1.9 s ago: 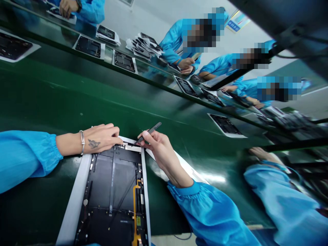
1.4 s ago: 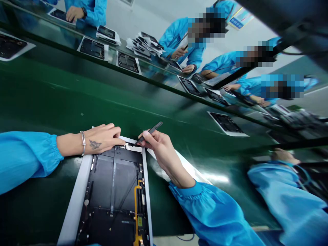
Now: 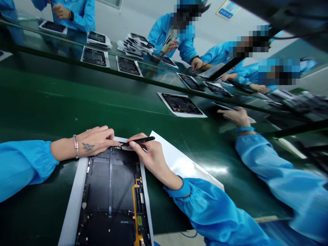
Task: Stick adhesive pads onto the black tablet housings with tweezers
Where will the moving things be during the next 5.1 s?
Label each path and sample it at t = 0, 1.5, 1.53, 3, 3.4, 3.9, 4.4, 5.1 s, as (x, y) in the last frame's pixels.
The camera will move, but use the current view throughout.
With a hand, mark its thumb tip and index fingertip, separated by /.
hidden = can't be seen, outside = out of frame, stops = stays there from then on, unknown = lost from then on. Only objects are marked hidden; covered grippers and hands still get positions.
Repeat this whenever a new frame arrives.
black tweezers: (139, 141) (171, 142) (172, 142) (137, 160) (134, 159) (134, 152) (129, 144) (140, 144)
left hand: (107, 145)/(117, 146) (116, 145)/(130, 147) (117, 145)/(132, 148) (110, 148)/(119, 150) (110, 148)/(119, 150) (110, 146)/(120, 150) stops
right hand: (129, 140)/(127, 145) (158, 142)/(153, 141) (160, 140)/(154, 139) (145, 155)/(132, 154) (138, 155)/(128, 154) (132, 153)/(125, 153) (124, 145)/(124, 151) (135, 145)/(136, 151)

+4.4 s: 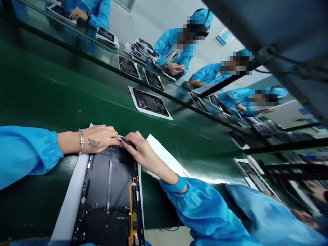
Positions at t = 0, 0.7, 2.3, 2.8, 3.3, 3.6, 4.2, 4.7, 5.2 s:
black tweezers: (129, 143) (139, 144) (204, 143) (291, 158) (245, 191) (238, 189) (233, 185) (289, 202) (147, 128)
black tablet housing on white sheet: (109, 195) (110, 197) outside stops
black tablet housing on white sheet: (150, 103) (150, 103) (133, 88) (131, 105) (113, 146) (104, 168) (104, 168) (104, 168) (105, 187)
small white adhesive pad: hidden hidden hidden hidden hidden hidden (208, 184) (238, 182) (130, 143)
left hand: (109, 143)/(118, 147) (111, 142)/(117, 146) (113, 93)/(115, 89) (123, 117)/(128, 122) unknown
right hand: (123, 143)/(123, 149) (133, 145)/(134, 150) (193, 137)/(188, 127) (293, 149)/(253, 138) (240, 185)/(222, 184) (234, 185)/(218, 184) (227, 181)/(215, 184) (277, 191)/(257, 189) (143, 126)/(136, 134)

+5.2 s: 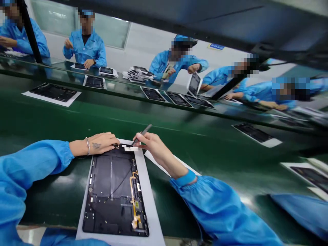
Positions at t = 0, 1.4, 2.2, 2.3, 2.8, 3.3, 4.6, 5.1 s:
black tweezers: (142, 135) (139, 136) (138, 136) (139, 136) (137, 138) (134, 141) (139, 135) (137, 134)
black tablet housing on white sheet: (115, 191) (117, 198) stops
right hand: (136, 133)/(136, 141) (132, 135)/(135, 145) (131, 135)/(133, 143) (130, 135)/(132, 143) (130, 136)/(129, 143) (125, 139)/(125, 146) (131, 134)/(132, 142) (129, 133)/(134, 144)

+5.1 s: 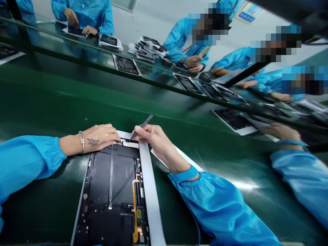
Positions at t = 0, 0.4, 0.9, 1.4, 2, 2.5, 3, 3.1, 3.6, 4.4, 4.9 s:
black tweezers: (142, 127) (142, 127) (142, 127) (147, 129) (138, 135) (143, 132) (155, 135) (156, 135) (155, 134) (151, 132) (128, 143)
left hand: (118, 142)/(119, 142) (117, 142)/(119, 142) (116, 142)/(121, 143) (115, 141)/(120, 142) (115, 142)/(119, 143) (116, 141)/(118, 142) (117, 142)/(121, 143) (117, 142)/(121, 142) (115, 142)/(121, 143) (109, 139)/(120, 142) (110, 141)/(120, 146)
right hand: (133, 126)/(137, 138) (132, 126)/(136, 137) (132, 126)/(135, 136) (136, 127)/(134, 134) (127, 135)/(125, 142) (134, 132)/(132, 137) (146, 132)/(142, 139) (147, 132)/(143, 138) (146, 132)/(143, 139) (140, 133)/(136, 134) (128, 144)/(125, 146)

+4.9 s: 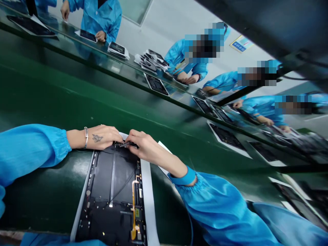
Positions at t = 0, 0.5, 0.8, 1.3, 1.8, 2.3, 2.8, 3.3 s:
black tweezers: (129, 144) (130, 143) (146, 148) (144, 153) (143, 150) (132, 141) (142, 147) (135, 141)
black tablet housing on white sheet: (113, 195) (113, 195) (113, 195) (113, 194) (113, 195) (113, 195) (113, 194) (107, 180)
left hand: (112, 140)/(122, 146) (112, 142)/(121, 146) (112, 141)/(122, 146) (111, 141)/(122, 146) (111, 140)/(122, 146) (113, 141)/(122, 145) (115, 139)/(122, 144) (112, 131)/(112, 130)
right hand: (130, 145)/(126, 147) (138, 145)/(135, 149) (142, 147)/(135, 149) (139, 153)/(132, 152) (137, 149)/(133, 153) (127, 142)/(125, 146) (140, 145)/(132, 145) (136, 140)/(130, 142)

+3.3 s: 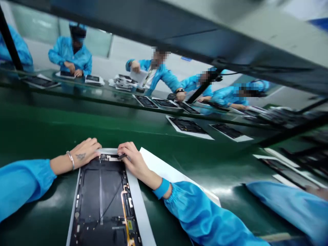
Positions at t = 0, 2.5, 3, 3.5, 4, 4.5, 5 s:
black tweezers: (122, 156) hidden (237, 168) (264, 196) (253, 190) (252, 186) (281, 195)
black tablet housing on white sheet: (189, 126) (141, 112) (135, 144) (123, 199) stops
small white adhesive pad: hidden hidden hidden hidden (223, 189) (222, 190) (233, 184)
left hand: (101, 152)/(102, 151) (111, 127)/(123, 114) unknown
right hand: (123, 155)/(118, 158) (139, 116)/(141, 113) (222, 162)/(189, 163) (261, 194)/(240, 187) (245, 183)/(234, 187) (241, 181)/(233, 187) (268, 186)/(259, 194)

